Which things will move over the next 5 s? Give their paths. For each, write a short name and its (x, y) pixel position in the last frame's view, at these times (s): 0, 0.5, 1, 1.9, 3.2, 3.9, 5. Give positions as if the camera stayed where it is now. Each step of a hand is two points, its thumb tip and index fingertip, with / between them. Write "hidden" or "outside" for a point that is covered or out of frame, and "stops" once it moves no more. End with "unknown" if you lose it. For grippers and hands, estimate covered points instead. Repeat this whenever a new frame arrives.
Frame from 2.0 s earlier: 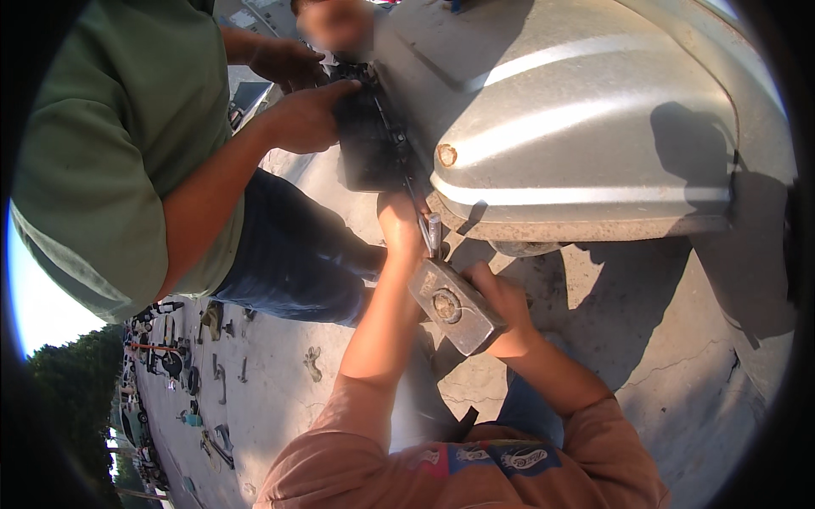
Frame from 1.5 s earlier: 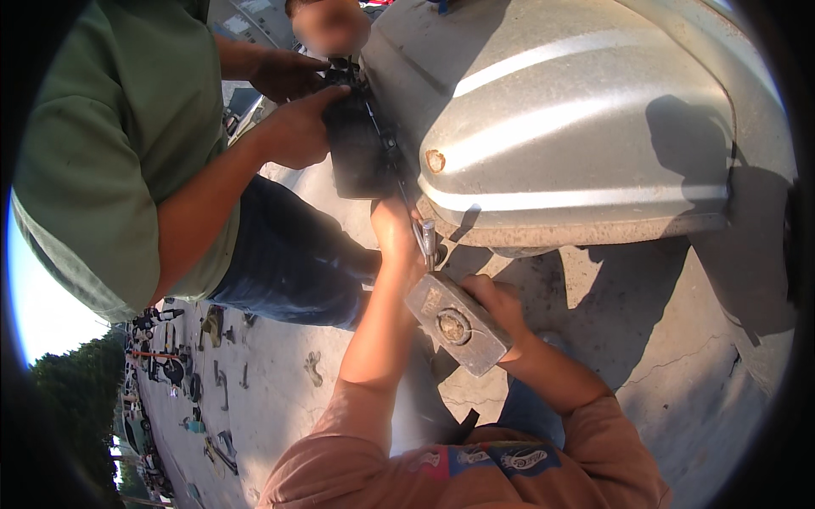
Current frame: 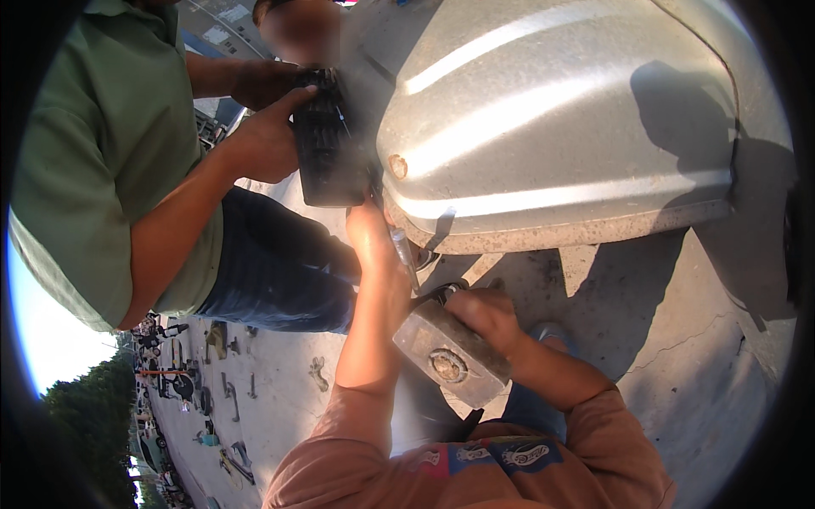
short sledgehammer with black handle: (452, 352) (439, 320) (461, 340) (450, 321) (453, 334) (425, 306) (525, 354)
metal T-handle socket wrench: (400, 248) (401, 241) (405, 244) (393, 245) (393, 250) (392, 248) (449, 376)
left hand: (356, 175)/(380, 167) (361, 177)/(378, 170) (362, 177)/(383, 173) (363, 178)/(388, 179) (356, 172)/(381, 171) (358, 163)/(377, 158) (426, 335)/(437, 345)
right hand: (445, 326)/(440, 311) (432, 316)/(446, 303) (434, 328)/(447, 305) (434, 326)/(449, 298) (433, 316)/(451, 295) (425, 302)/(439, 284) (506, 359)/(509, 349)

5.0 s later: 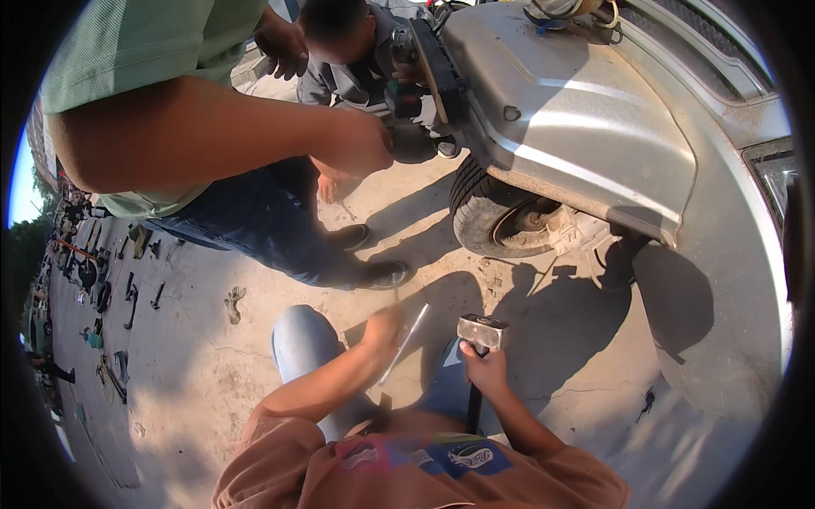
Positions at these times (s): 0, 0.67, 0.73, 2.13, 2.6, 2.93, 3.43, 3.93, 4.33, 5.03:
short sledgehammer with black handle: (480, 344) (442, 332) (440, 329) hidden hidden hidden hidden hidden hidden (402, 353)
metal T-handle socket wrench: (402, 344) (412, 334) (411, 333) (391, 342) (354, 331) (362, 328) (374, 330) (385, 328) (401, 333) (383, 387)
left hand: (394, 299)/(402, 312) (415, 299)/(414, 314) (414, 300)/(413, 314) (400, 333)/(402, 337) (373, 313)/(373, 324) (382, 307)/(385, 319) (395, 310)/(397, 321) (406, 309)/(406, 320) (425, 310)/(422, 323) (399, 359)/(399, 374)
right hand: (462, 343)/(467, 335) (447, 337)/(451, 345) (445, 334)/(445, 340) (392, 345)/(391, 345) (384, 324)/(391, 320) (394, 322)/(400, 314) (401, 324)/(408, 319) (411, 324)/(416, 317) (421, 322)/(422, 318) (502, 343)/(508, 340)

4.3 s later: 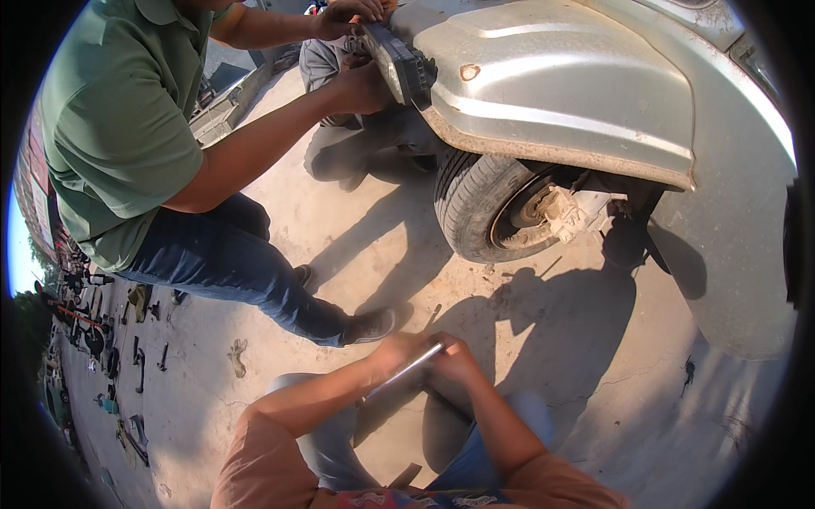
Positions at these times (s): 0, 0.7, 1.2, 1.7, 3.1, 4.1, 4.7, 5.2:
metal T-handle socket wrench: (405, 364) (389, 426) (365, 424) (330, 442) (394, 419) (382, 412) stops
left hand: (427, 335)/(427, 350) (402, 392)/(406, 409) (379, 396)/(377, 415) (352, 418)/(352, 433) (398, 404)/(401, 423) (384, 392)/(395, 408) stops
right hand: (427, 349)/(427, 344) (521, 353)/(527, 349) (509, 356)/(518, 356) (475, 358)/(483, 359) (499, 357)/(509, 357) (493, 355)/(507, 355) (503, 353)/(515, 352) (503, 353)/(515, 353)

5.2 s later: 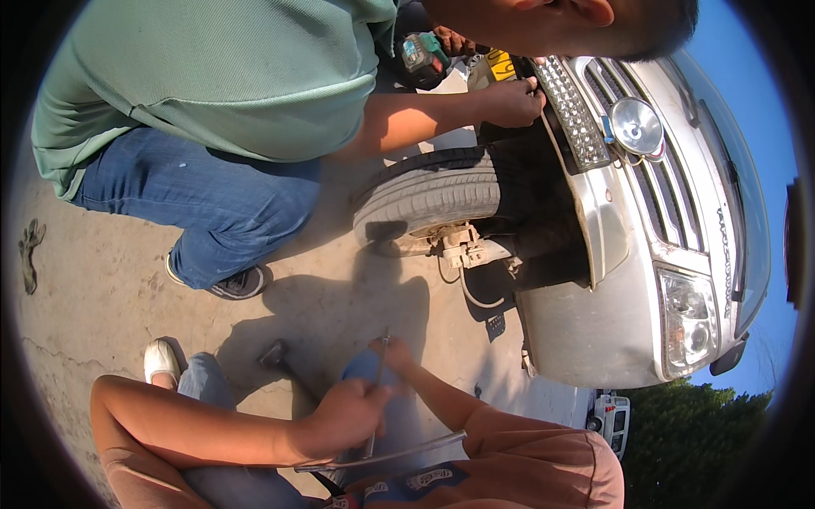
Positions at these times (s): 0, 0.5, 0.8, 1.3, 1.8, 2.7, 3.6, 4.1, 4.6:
right hand: (371, 341)/(376, 343) (374, 343)/(377, 343) (376, 344)/(380, 345) (374, 344)/(378, 344) (371, 345)/(376, 344) (376, 351)/(378, 351) (321, 366)/(331, 365) (289, 386)/(297, 383) (284, 385)/(291, 382)

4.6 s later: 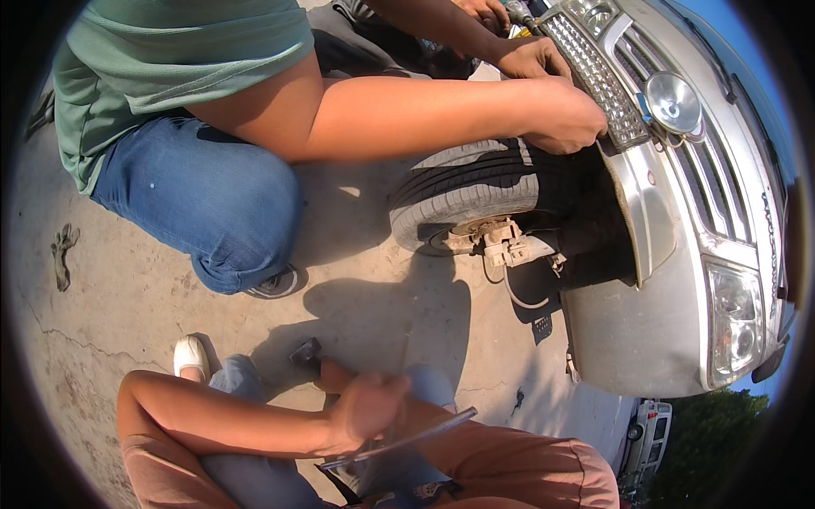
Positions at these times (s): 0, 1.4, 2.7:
metal T-handle socket wrench: (393, 414) (388, 413) (312, 472)
left hand: (406, 378)/(412, 396) (404, 381)/(408, 398) (315, 452)/(326, 466)
right hand: (316, 385)/(323, 382) (311, 378)/(317, 375) (317, 357)/(321, 350)

